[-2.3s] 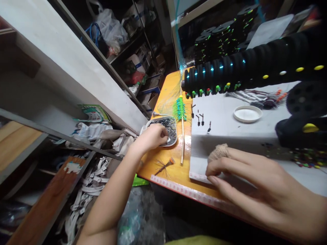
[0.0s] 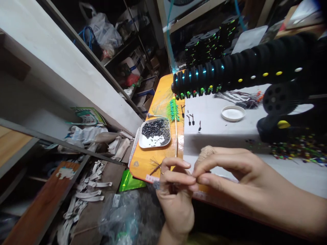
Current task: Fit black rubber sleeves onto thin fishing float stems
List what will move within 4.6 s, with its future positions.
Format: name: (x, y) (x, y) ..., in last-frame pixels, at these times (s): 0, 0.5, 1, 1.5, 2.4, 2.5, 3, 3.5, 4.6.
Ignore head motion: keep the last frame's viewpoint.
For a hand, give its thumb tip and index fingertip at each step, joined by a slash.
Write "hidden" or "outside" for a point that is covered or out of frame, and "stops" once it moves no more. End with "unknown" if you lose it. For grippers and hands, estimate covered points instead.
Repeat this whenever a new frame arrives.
gray-tipped bundle of thin stems: (159, 184) (182, 185) (167, 205) (187, 173) (167, 175) (167, 175) (168, 174) (173, 173) (145, 181)
left hand: (194, 179)/(190, 188) (202, 188)/(207, 204) (175, 200)/(174, 195) (194, 176)/(198, 185) (175, 176)/(182, 186) (175, 176)/(182, 185) (176, 175)/(183, 185) (183, 176)/(185, 177) (158, 177)/(165, 184)
right hand: (195, 174)/(194, 185) (215, 147)/(202, 146) (216, 203)/(200, 208) (195, 166)/(193, 176) (199, 178)/(193, 178) (200, 180)/(193, 179) (200, 180)/(194, 178) (201, 184)/(190, 185) (200, 183)/(193, 188)

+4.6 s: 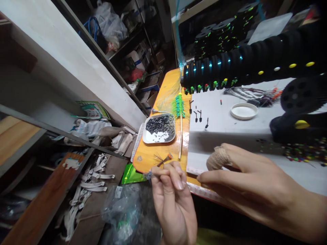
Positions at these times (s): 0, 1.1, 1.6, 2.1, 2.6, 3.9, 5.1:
gray-tipped bundle of thin stems: (150, 176) (155, 167) (155, 167) (170, 164) (124, 180) (187, 181) (171, 178)
orange-tipped bundle of thin stems: (165, 160) (165, 160) (165, 160) (165, 160) (165, 160) (197, 172) (189, 175)
left hand: (164, 173)/(170, 179) (169, 165)/(170, 173) (169, 164)/(170, 171) (183, 163)/(186, 176) (142, 166)/(142, 172) (201, 173)/(201, 175) (193, 175)/(192, 178)
right hand: (207, 180)/(200, 185) (204, 183)/(198, 183) (205, 183)/(198, 182) (214, 184)/(198, 176) (217, 174)/(209, 177) (207, 166)/(204, 173) (208, 179)/(199, 177)

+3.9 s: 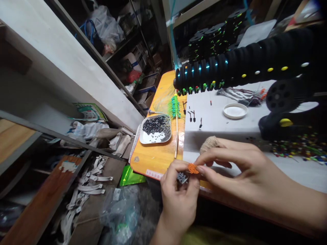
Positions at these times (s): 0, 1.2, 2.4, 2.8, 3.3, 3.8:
gray-tipped bundle of thin stems: (181, 178) (166, 176) (134, 168) (140, 178) (171, 169) (192, 166)
orange-tipped bundle of thin stems: (192, 169) (183, 173) (145, 162) (162, 157) stops
left hand: (195, 170)/(195, 173) (187, 173)/(186, 176) (152, 157)/(154, 162) (160, 164)/(154, 154) (189, 168)/(192, 176) (200, 166)/(203, 169)
right hand: (199, 163)/(197, 170) (200, 175)/(191, 174) (203, 165)/(202, 170) (204, 165)/(208, 174) (199, 179)/(194, 177) (201, 163)/(196, 169)

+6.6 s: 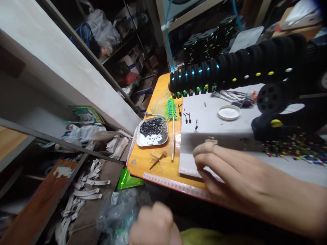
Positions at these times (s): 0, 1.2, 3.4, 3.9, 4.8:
gray-tipped bundle of thin stems: hidden (167, 178) (108, 165) (126, 165) (163, 167)
left hand: (157, 206)/(163, 220) (175, 177)/(183, 186) (125, 153)/(128, 155) (145, 137)/(147, 138) (183, 173)/(182, 172)
right hand: (207, 165)/(199, 176) (197, 175)/(193, 179) unknown

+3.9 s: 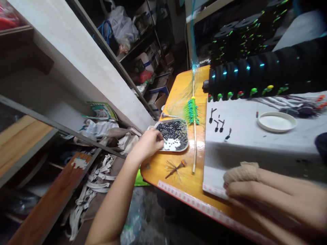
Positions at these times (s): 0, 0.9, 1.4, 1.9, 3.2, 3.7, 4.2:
gray-tipped bundle of thin stems: (145, 178) (193, 189) (196, 190) (197, 191) (184, 210) outside (173, 241)
thin stem with black sleeves: hidden (225, 208) (229, 211) (231, 213) hidden (271, 134) (268, 121)
left hand: (161, 141)/(164, 142) (228, 208)/(219, 201) (231, 212)/(221, 205) (231, 212)/(223, 205) (215, 221)/(225, 235) outside (206, 224)/(203, 211)

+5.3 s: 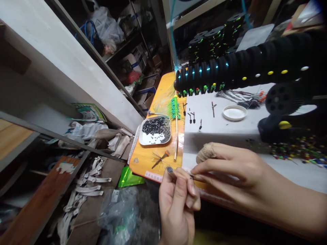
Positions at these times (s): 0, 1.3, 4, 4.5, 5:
gray-tipped bundle of thin stems: (171, 171) (177, 168) hidden hidden hidden
left hand: (182, 174)/(188, 188) (188, 170)/(190, 184) unknown
right hand: (198, 178)/(192, 178) (200, 174)/(199, 175) outside unknown

